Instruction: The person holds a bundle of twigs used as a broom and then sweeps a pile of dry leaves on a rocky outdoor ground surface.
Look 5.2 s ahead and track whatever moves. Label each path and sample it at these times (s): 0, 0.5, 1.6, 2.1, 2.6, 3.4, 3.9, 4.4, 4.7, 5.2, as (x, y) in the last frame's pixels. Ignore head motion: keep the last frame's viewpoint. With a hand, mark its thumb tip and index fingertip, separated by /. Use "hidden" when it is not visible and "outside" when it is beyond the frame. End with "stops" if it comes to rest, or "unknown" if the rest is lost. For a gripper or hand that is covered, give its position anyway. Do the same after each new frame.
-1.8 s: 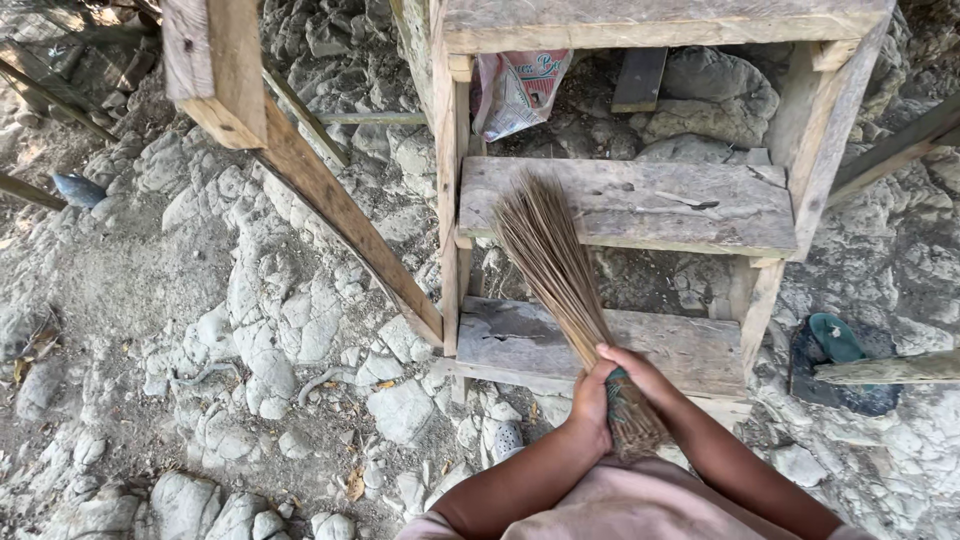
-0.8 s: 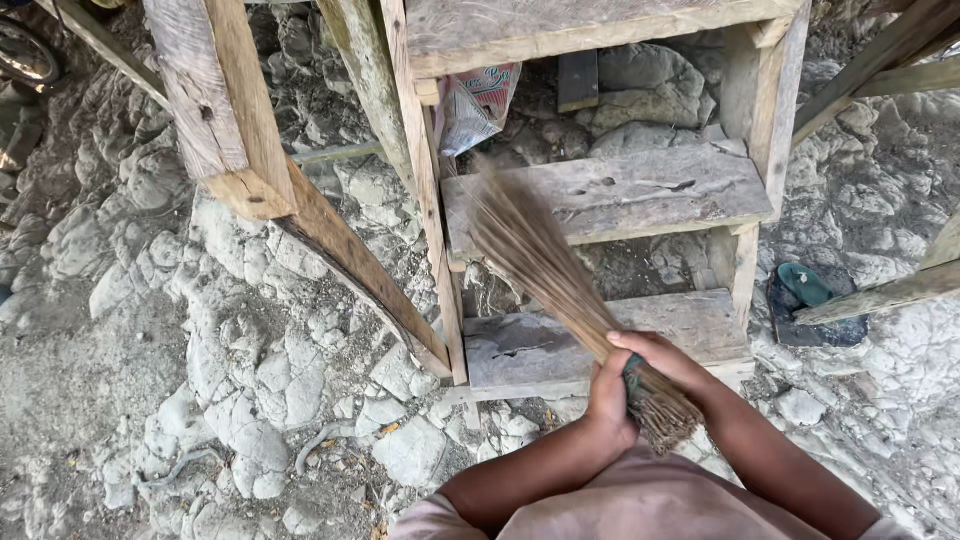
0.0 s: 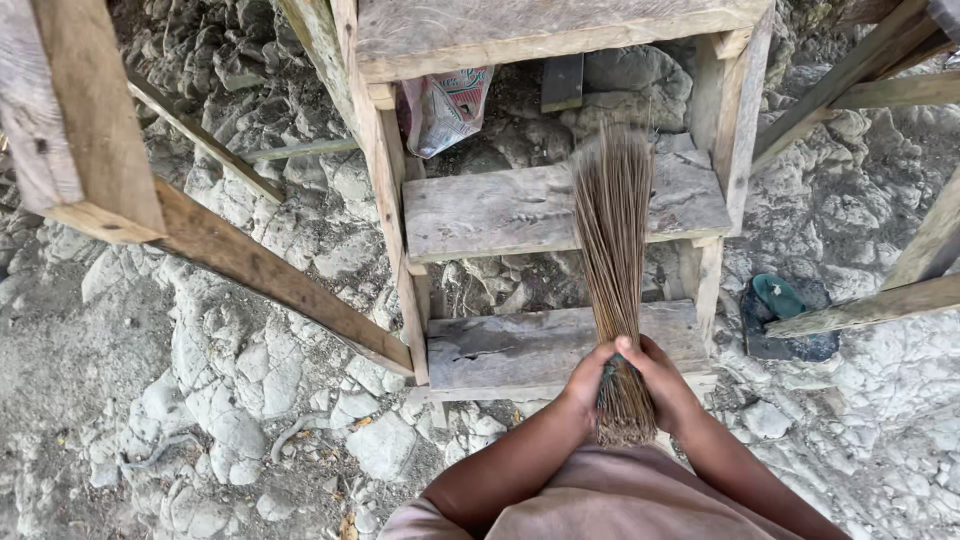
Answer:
twig bundle broom: (617, 288) (650, 292) (618, 283) (631, 280) (630, 272) (642, 277) (606, 299) (616, 293) (613, 294) (621, 296)
left hand: (613, 342)/(631, 350) (668, 327)/(690, 338) (647, 321)/(667, 327) (648, 313)/(671, 326) (655, 312)/(672, 321) (655, 316)/(665, 327) (642, 333)/(657, 337) (642, 336)/(659, 340) (636, 320)/(656, 334) (636, 313)/(657, 324)
right hand: (625, 341)/(611, 343) (678, 326)/(655, 338) (655, 317)/(633, 330) (658, 310)/(634, 321) (670, 309)/(640, 315) (662, 325)/(644, 322) (649, 352)/(628, 330) (647, 352)/(629, 329) (637, 336)/(620, 328) (639, 325)/(621, 319)

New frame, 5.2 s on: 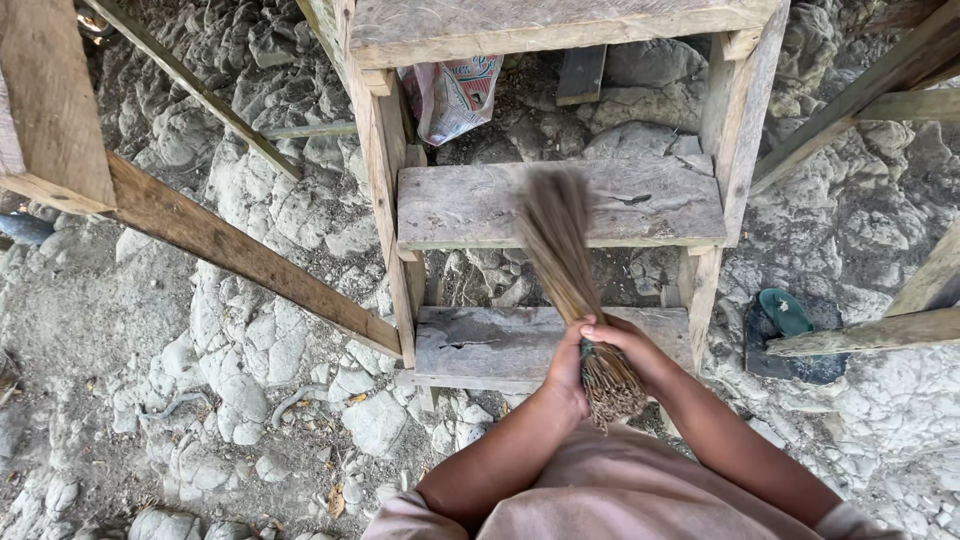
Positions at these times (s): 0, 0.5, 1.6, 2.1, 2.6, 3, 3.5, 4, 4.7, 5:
twig bundle broom: (579, 297) (582, 293) (575, 293) (577, 289) (585, 303) (598, 311) (604, 269) (542, 263) (497, 291) (476, 273)
left hand: (589, 316)/(614, 328) (593, 309)/(616, 322) (591, 317)/(613, 327) (590, 310)/(610, 321) (599, 323)/(623, 333) (614, 338)/(640, 350) (598, 321)/(623, 334) (558, 325)/(571, 320) (508, 327)/(541, 331) (493, 324)/(522, 324)
right hand: (589, 328)/(579, 321) (597, 323)/(585, 317) (596, 328)/(581, 318) (597, 318)/(586, 314) (606, 335)/(594, 325) (624, 351)/(611, 335) (606, 333)/(601, 314) (570, 332)/(566, 307) (517, 331)/(513, 319) (504, 328)/(508, 305)

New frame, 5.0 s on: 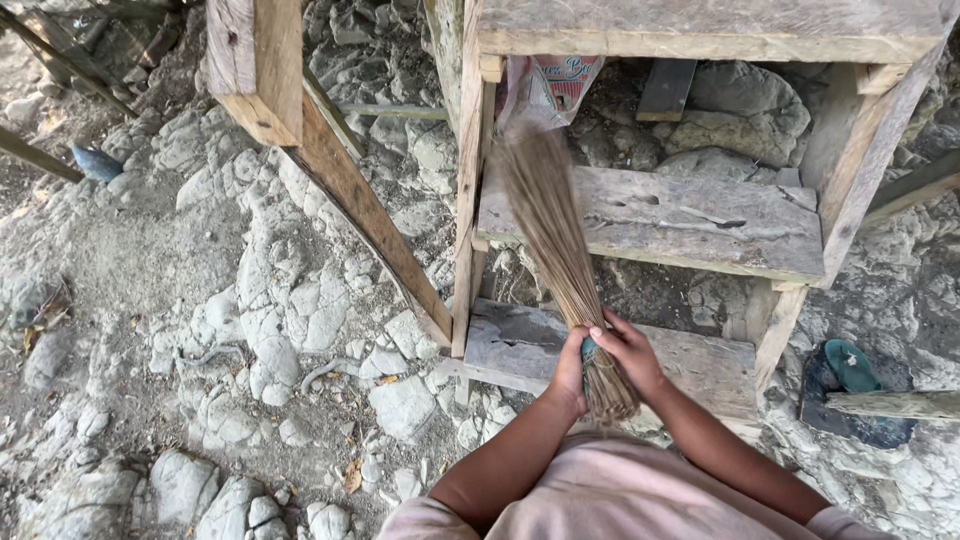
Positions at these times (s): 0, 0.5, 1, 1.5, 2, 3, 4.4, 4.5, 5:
twig bundle broom: (570, 276) (596, 289) (710, 342) (765, 359) (776, 367) (733, 343) (624, 404) (639, 411) (680, 406)
left hand: (582, 329)/(609, 334) (613, 340)/(633, 347) (709, 373)/(724, 396) (770, 380)/(783, 402) (785, 388)/(803, 413) (746, 369)/(759, 387) (643, 437)/(648, 461) (655, 448)/(658, 470) (705, 422)/(698, 444)
right hand: (595, 334)/(595, 313) (627, 344)/(617, 325) (721, 373)/(692, 372) (782, 382)/(765, 371) (796, 393)/(779, 380) (745, 390)/(746, 357) (656, 443)/(637, 460) (669, 450)/(650, 466) (683, 437)/(663, 451)

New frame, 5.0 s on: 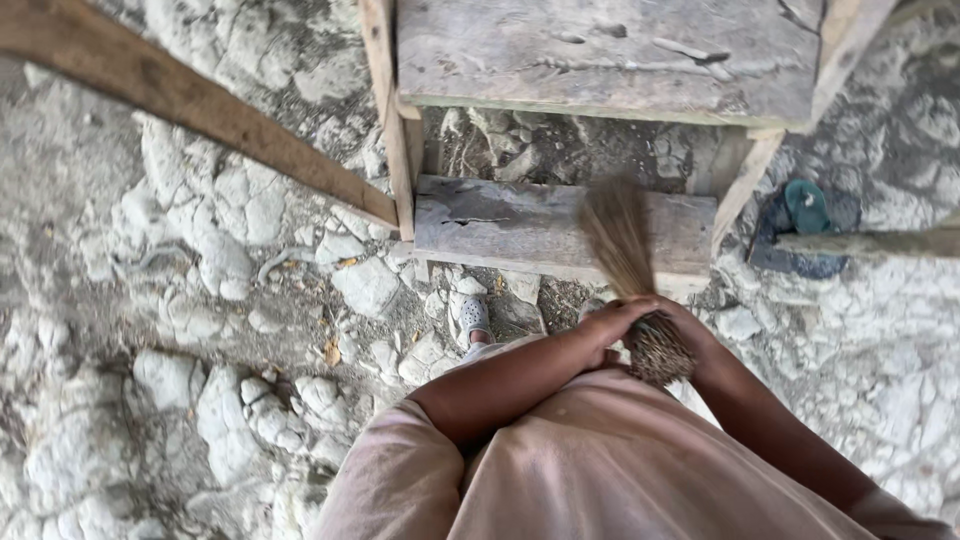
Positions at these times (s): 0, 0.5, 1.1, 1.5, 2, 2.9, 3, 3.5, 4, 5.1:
twig bundle broom: (633, 279) (549, 280) (506, 262) (496, 223) (478, 190) (462, 196) (475, 196) (464, 186) (518, 245) (671, 291)
left hand: (655, 300)/(647, 317) (584, 277)/(593, 293) (532, 268)/(537, 275) (511, 249)/(515, 251) (484, 213)/(481, 213) (468, 210)/(475, 210) (472, 214)/(477, 211) (471, 199)/(471, 200) (535, 267)/(516, 275) (689, 299)/(654, 319)
right hand: (634, 306)/(614, 320) (578, 285)/(573, 303) (535, 272)/(531, 287) (523, 255)/(513, 268) (491, 221)/(488, 226) (473, 217)/(469, 227) (476, 222)/(473, 228) (463, 208)/(463, 209) (534, 277)/(526, 288) (647, 287)/(628, 286)

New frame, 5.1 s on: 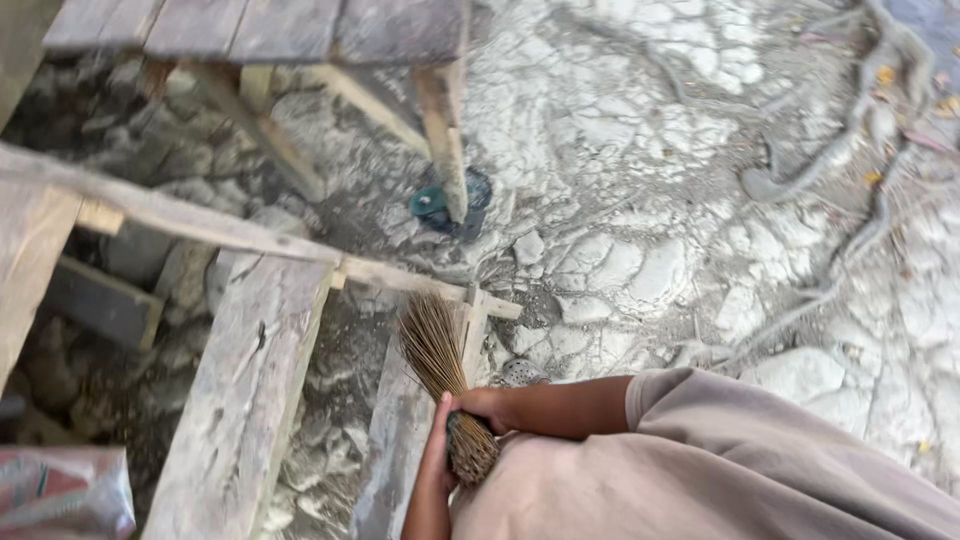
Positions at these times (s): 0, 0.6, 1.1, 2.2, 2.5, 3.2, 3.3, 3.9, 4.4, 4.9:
twig bundle broom: (447, 387) (596, 379) (719, 250) (890, 105) outside outside outside outside outside outside
left hand: (444, 392)/(472, 405) (594, 404)/(601, 408) (713, 267)/(711, 290) (917, 94)/(884, 131) outside outside outside outside outside outside
right hand: (446, 402)/(445, 417) (581, 405)/(565, 409) (713, 265)/(697, 274) (886, 112)/(864, 105) outside outside outside outside outside outside

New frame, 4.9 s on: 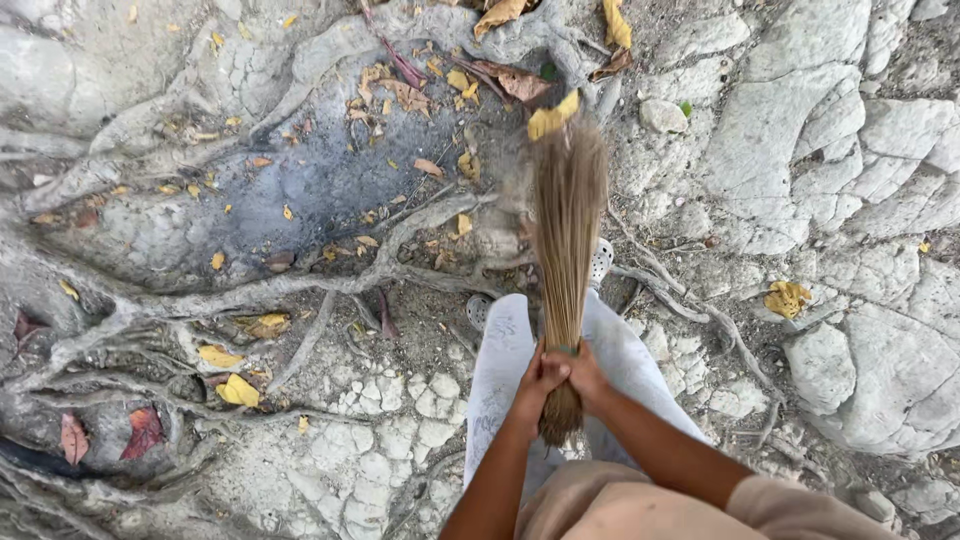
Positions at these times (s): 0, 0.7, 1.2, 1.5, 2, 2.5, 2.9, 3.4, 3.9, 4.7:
twig bundle broom: (566, 285) (646, 258) (685, 249) (673, 179) (539, 118) outside outside hidden outside outside
left hand: (567, 365)/(546, 339) (663, 349)/(623, 311) (698, 279)/(698, 287) (695, 269)/(679, 241) (550, 155)/(588, 174) outside unknown
right hand: (549, 357)/(553, 347) (633, 330)/(627, 323) (654, 253)/(639, 272) (641, 228)/(614, 257) (545, 147)/(524, 180) outside outside unknown

